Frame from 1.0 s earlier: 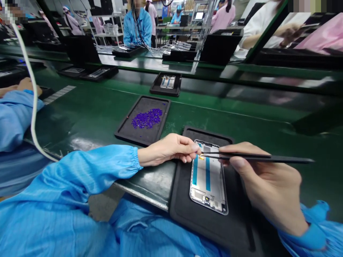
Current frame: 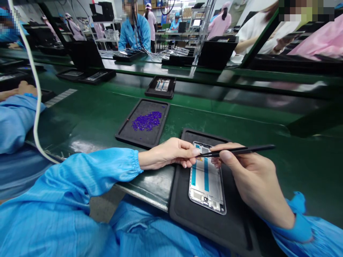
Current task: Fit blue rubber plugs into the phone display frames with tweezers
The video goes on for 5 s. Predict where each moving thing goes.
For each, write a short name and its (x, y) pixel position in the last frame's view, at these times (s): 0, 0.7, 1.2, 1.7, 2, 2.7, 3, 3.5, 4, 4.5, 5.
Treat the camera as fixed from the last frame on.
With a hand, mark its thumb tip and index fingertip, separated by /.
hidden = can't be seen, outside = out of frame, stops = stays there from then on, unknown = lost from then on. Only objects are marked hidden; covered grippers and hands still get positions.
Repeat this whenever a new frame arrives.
black tweezers: (236, 151) (234, 135) (227, 138) (227, 142) (227, 142) (228, 143) (226, 144) (227, 143) (227, 144) (235, 138) (264, 132)
black foam phone tray: (212, 188) (212, 188) (212, 188) (212, 188) (212, 188) (212, 188) (212, 188) (212, 188) (212, 188) (212, 188) (220, 197)
silver phone display frame: (207, 178) (207, 175) (210, 178) (205, 173) (204, 171) (200, 168) (199, 168) (198, 166) (199, 166) (207, 165) (261, 219)
left hand: (207, 151)/(196, 160) (204, 223)/(214, 203) (211, 216)/(209, 206) (210, 226)/(208, 190) (209, 231)/(207, 189) (213, 228)/(208, 190) (213, 227)/(209, 189) (210, 233)/(208, 189) (210, 226)/(208, 191) (204, 212)/(203, 192) (191, 244)/(189, 215)
right hand: (219, 150)/(212, 152) (221, 133)/(219, 137) (214, 137)/(213, 140) (212, 142)/(209, 145) (212, 142)/(209, 145) (212, 143)/(209, 147) (212, 144)/(207, 144) (213, 143)/(209, 144) (213, 143)/(209, 144) (220, 137)/(216, 137) (245, 127)/(237, 128)

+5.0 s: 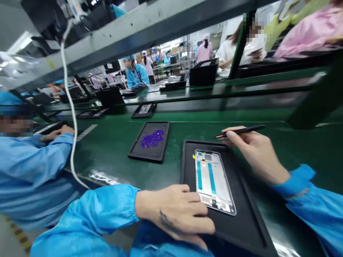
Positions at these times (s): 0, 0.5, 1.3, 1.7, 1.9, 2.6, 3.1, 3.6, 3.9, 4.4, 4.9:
black tweezers: (240, 131) (271, 172) (241, 181) (223, 146) (221, 149) (223, 153) stops
black foam phone tray: (220, 194) (212, 147) (217, 109) (182, 112) stops
silver phone display frame: (213, 181) (216, 143) (218, 106) (185, 109) stops
left hand: (205, 251)/(199, 221) (198, 167)/(195, 161) (202, 131)/(203, 126) (206, 195)/(219, 194) (214, 206)/(227, 203) (215, 204)/(227, 202) (215, 203)/(225, 201) (215, 203)/(225, 201) (214, 203)/(225, 201) (214, 202)/(225, 201) (214, 200)/(225, 198)
right hand: (224, 131)/(221, 133) (242, 168)/(236, 158) (232, 179)/(222, 175) (215, 144)/(211, 145) (212, 144)/(208, 148) (214, 148)/(211, 154) (213, 149)/(210, 153) stops

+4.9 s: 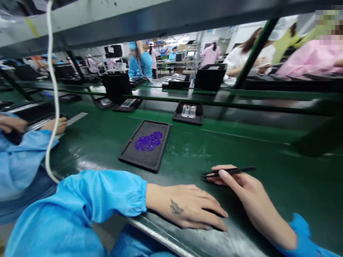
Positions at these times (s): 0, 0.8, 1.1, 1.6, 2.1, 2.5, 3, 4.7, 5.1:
black tweezers: (229, 172) (227, 174) (227, 178) (225, 181) (225, 182) (225, 182) (224, 179) (227, 180) (227, 177)
left hand: (214, 231)/(224, 226) (214, 235)/(225, 232) (212, 237)/(230, 240) (206, 232)/(230, 242) (207, 235)/(229, 244) (202, 231)/(224, 241) (205, 229)/(211, 235) (206, 231)/(214, 241) (203, 227)/(211, 237)
right hand: (218, 169)/(212, 169) (220, 171)/(213, 171) (220, 174)/(212, 175) (219, 178)/(209, 177) (221, 180)/(209, 179) (220, 179)/(209, 178) (219, 177)/(210, 175) (221, 176)/(212, 177) (221, 172)/(213, 173)

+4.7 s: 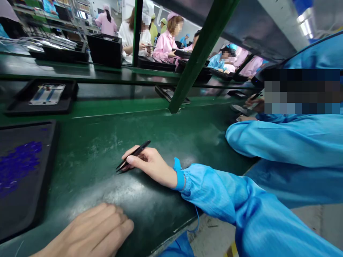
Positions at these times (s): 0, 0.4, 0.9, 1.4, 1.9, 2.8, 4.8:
black tweezers: (133, 156) (134, 152) (135, 144) (136, 143) (134, 145) (135, 144) (164, 163)
left hand: (118, 234)/(132, 226) (119, 224)/(130, 222) (96, 163)/(91, 178) (97, 164)/(90, 181) (104, 169)/(97, 185) (112, 191)/(108, 183) (158, 174)/(169, 165)
right hand: (126, 157)/(124, 158) (125, 152)/(123, 153) (123, 148)/(124, 148) (124, 147)/(125, 146) (123, 147)/(124, 146) (123, 148)/(124, 147) (147, 177)/(136, 178)

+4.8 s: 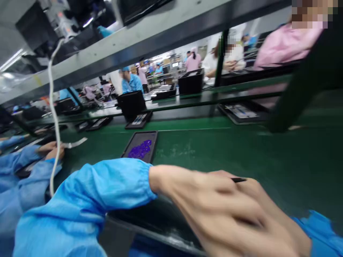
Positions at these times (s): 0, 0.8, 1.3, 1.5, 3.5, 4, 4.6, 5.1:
black tweezers: (236, 180) (257, 187) (276, 194) (252, 150) hidden hidden (210, 143) (212, 154)
black foam phone tray: (243, 113) (243, 115) (208, 139) (199, 183) (198, 196) stops
silver phone display frame: (242, 111) (238, 113) (200, 135) (189, 174) (182, 184) stops
left hand: (224, 180)/(240, 181) (237, 130)/(237, 123) (196, 154)/(194, 148) (182, 208)/(180, 198) (140, 155)/(139, 157) (138, 154)/(138, 155) (146, 156)/(146, 160) (180, 160)/(183, 170)
right hand: (213, 184)/(203, 183) (208, 224)/(208, 220) (239, 182)/(228, 173) (227, 146)/(224, 143) unknown

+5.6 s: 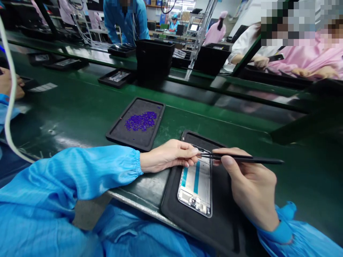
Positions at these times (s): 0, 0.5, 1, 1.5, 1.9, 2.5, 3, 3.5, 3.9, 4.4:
black tweezers: (240, 158) (240, 158) (239, 145) (221, 140) (221, 143) (221, 145) stops
silver phone display frame: (196, 181) (196, 181) (196, 181) (196, 178) (206, 183) stops
left hand: (208, 150)/(198, 158) (208, 150)/(198, 157) (201, 140)/(196, 150) (188, 210)/(199, 196) (200, 231)/(202, 194) (197, 231)/(201, 197) (198, 228)/(202, 196) (200, 227)/(202, 198) (200, 226)/(202, 199) (198, 228)/(203, 195)
right hand: (221, 153)/(213, 151) (219, 153)/(212, 151) (231, 138)/(224, 143) (211, 138)/(208, 142) (209, 141)/(207, 145) (206, 144)/(202, 146) stops

